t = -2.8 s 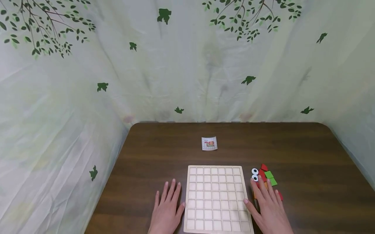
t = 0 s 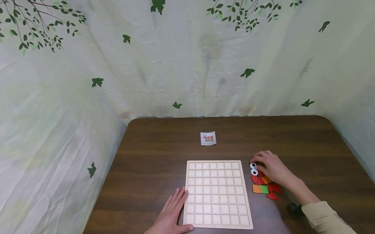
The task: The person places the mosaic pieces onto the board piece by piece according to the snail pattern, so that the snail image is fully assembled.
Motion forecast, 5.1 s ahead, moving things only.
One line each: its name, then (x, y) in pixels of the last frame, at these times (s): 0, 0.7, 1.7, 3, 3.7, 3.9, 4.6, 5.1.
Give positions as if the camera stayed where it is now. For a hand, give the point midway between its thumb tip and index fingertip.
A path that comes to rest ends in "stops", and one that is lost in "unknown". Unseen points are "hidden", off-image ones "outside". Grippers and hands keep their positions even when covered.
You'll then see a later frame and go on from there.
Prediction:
round white eye piece: (253, 166) (250, 164) (214, 168) (199, 174) stops
right hand: (247, 166) (243, 165) (209, 170) (197, 172) (224, 171) (235, 173) (247, 172) (246, 172)

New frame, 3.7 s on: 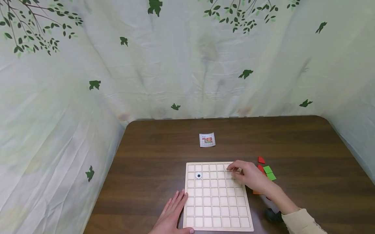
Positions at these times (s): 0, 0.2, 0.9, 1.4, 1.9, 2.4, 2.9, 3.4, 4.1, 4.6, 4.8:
round white eye piece: hidden hidden (253, 175) (252, 173) (241, 166) (218, 171) (206, 175) stops
right hand: (224, 173) (234, 174) (247, 173) (246, 174) (233, 167) (212, 171) (199, 174) (200, 174) (218, 173) (242, 164) (249, 160)

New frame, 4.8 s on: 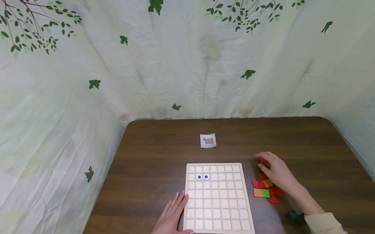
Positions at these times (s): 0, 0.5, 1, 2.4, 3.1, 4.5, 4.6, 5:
red quarter-circle tile: (263, 162) (263, 160) (261, 160) (231, 181) (231, 185) stops
right hand: (251, 162) (252, 160) (250, 163) (224, 180) (223, 184) (251, 174) stops

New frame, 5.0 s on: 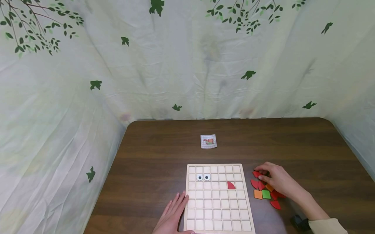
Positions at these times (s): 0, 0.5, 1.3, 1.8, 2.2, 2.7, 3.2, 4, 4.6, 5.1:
red quarter-circle tile: (257, 174) (256, 174) (242, 182) (233, 193) stops
right hand: (251, 175) (249, 176) (236, 184) (228, 192) (227, 192) (226, 193) (226, 192) (252, 180) (252, 178) (250, 177)

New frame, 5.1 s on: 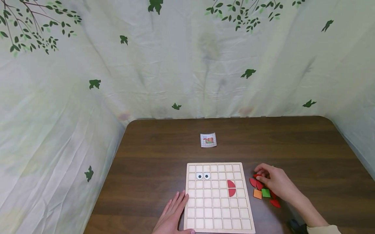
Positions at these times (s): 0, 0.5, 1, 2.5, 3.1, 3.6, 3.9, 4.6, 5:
red quarter-circle tile: (257, 175) (241, 174) (224, 180) (216, 185) stops
red quarter-circle tile: (253, 183) (253, 183) (253, 183) (253, 183) (253, 183) (252, 181) (252, 182) (235, 185) (222, 189)
right hand: (250, 176) (234, 176) (218, 181) (225, 182) (244, 182) (243, 181) (243, 183) (226, 187) (214, 191)

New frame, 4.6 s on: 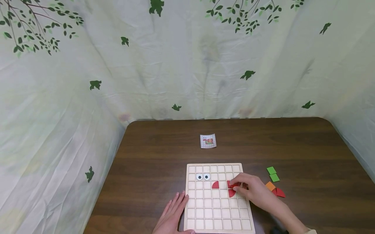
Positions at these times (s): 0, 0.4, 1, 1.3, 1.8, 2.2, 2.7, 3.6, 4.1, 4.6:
red quarter-circle tile: (234, 185) (221, 190) (215, 193) stops
right hand: (226, 188) (214, 192) (208, 193) (209, 192) (216, 188) (231, 188) (246, 188) stops

